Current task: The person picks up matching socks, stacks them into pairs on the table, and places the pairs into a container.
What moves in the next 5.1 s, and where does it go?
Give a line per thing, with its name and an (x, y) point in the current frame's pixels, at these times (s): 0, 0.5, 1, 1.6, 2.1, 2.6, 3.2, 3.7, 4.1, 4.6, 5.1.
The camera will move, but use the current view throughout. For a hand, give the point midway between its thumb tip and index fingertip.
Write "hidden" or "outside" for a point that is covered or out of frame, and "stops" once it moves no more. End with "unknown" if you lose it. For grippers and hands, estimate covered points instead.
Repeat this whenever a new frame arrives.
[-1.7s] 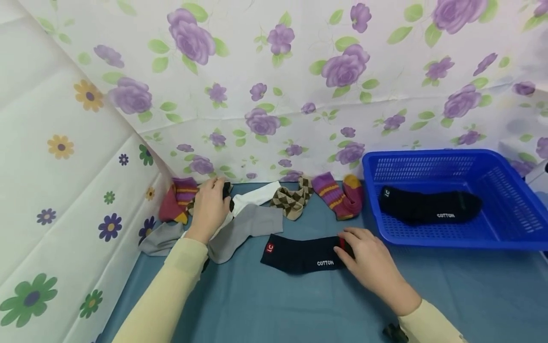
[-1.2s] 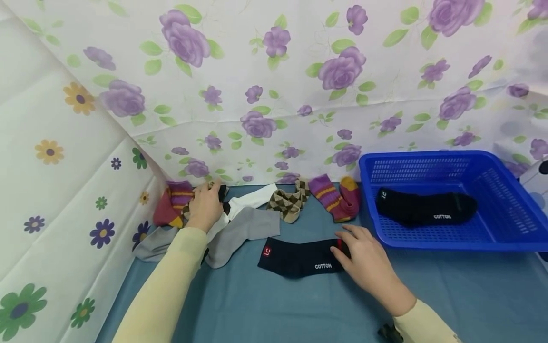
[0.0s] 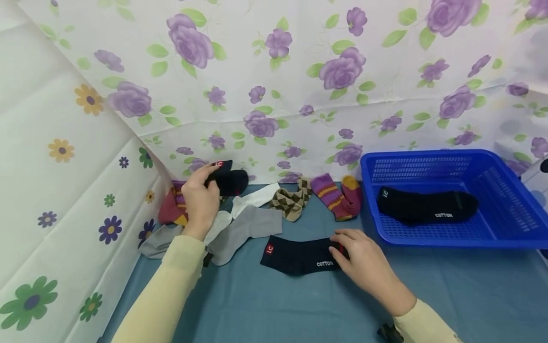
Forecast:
navy sock with red marks: (229, 179) (289, 216) (305, 224) (313, 208) (318, 221) (315, 212) (323, 215) (312, 206) (311, 207) (307, 211) (304, 218)
left hand: (214, 171) (273, 203) (307, 213) (307, 215) (313, 223) (309, 216) (310, 207) (311, 200) (313, 200) (304, 197) (308, 205)
right hand: (325, 242) (320, 225) (310, 220) (327, 202) (320, 214) (316, 210) (322, 203) (299, 235) (294, 244) (306, 224) (299, 224)

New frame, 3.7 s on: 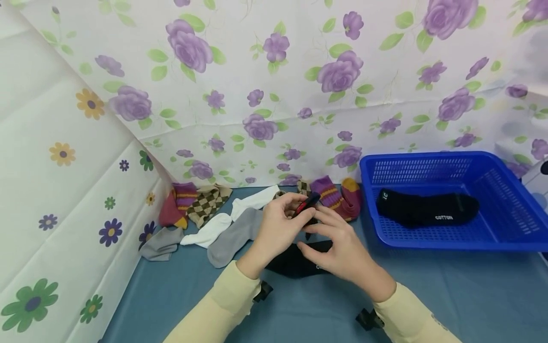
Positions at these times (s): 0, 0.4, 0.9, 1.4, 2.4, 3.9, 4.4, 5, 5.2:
navy sock with red marks: (308, 209) (308, 209) (305, 213) (301, 220) (295, 240) (307, 254) (306, 255) (312, 255) (312, 255)
left hand: (309, 202) (311, 202) (302, 199) (307, 207) (258, 226) (272, 243) (270, 244) (298, 252) (302, 257)
right hand: (297, 237) (292, 246) (305, 226) (297, 226) (326, 228) (333, 238) (334, 239) (322, 242) (319, 247)

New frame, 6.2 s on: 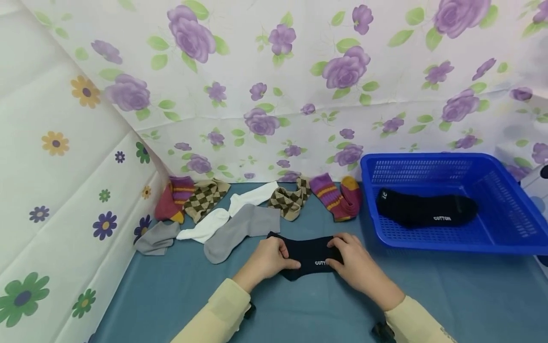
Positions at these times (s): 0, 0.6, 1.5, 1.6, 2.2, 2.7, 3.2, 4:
navy sock with red marks: (308, 255) (301, 254) (301, 253) (301, 253) (303, 253) (300, 254) (297, 250) (320, 212)
left hand: (290, 259) (269, 240) (267, 241) (267, 242) (267, 241) (268, 241) (267, 237) (281, 203)
right hand: (323, 251) (323, 245) (330, 242) (330, 242) (328, 245) (327, 244) (319, 236) (352, 199)

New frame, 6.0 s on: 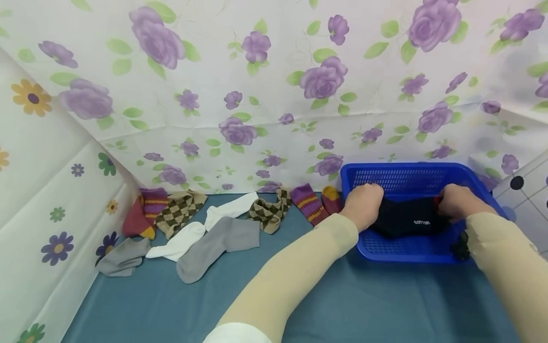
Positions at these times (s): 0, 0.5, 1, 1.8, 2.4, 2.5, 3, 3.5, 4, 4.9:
maroon and purple striped sock: (318, 209) (318, 209) (318, 209) (318, 209) (318, 209) (318, 209) (318, 209) (308, 217) (301, 221) (274, 244)
left hand: (371, 202) (369, 203) (366, 190) (300, 196) (273, 232) (272, 235) (270, 240) (266, 240) (265, 239) (285, 230)
right hand: (432, 208) (426, 211) (401, 185) (317, 200) (296, 231) (298, 231) (303, 217) (313, 218) (306, 220) (290, 220)

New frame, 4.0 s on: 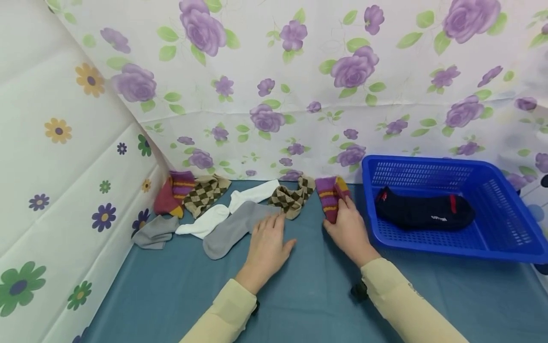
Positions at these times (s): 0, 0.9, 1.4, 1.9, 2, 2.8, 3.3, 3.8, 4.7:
maroon and purple striped sock: (332, 201) (323, 204) (320, 220) (314, 227) (314, 226) (308, 217) (301, 237) (293, 245) (302, 257)
left hand: (287, 224) (309, 215) (307, 206) (314, 204) (315, 205) (299, 210) (287, 231) (261, 248) (253, 245)
right hand: (327, 209) (314, 205) (319, 202) (308, 211) (308, 211) (320, 210) (316, 239) (329, 252) (342, 250)

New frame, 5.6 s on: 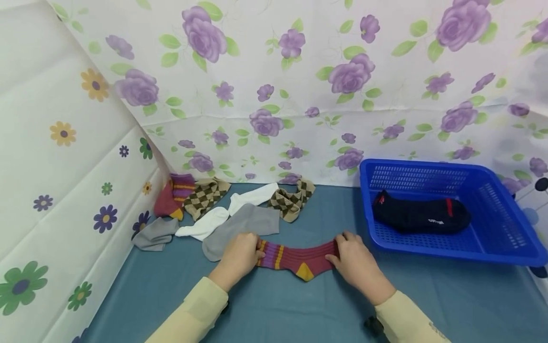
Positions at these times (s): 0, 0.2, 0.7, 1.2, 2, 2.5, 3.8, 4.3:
maroon and purple striped sock: (173, 196) (173, 196) (173, 196) (173, 196) (173, 196) (173, 196) (192, 188) (193, 199)
left hand: (258, 251) (260, 249) (259, 246) (260, 245) (245, 221) (194, 184) (184, 193) (173, 199)
right hand: (326, 247) (329, 244) (328, 245) (329, 244) (318, 239) (321, 227) (323, 235) (323, 235)

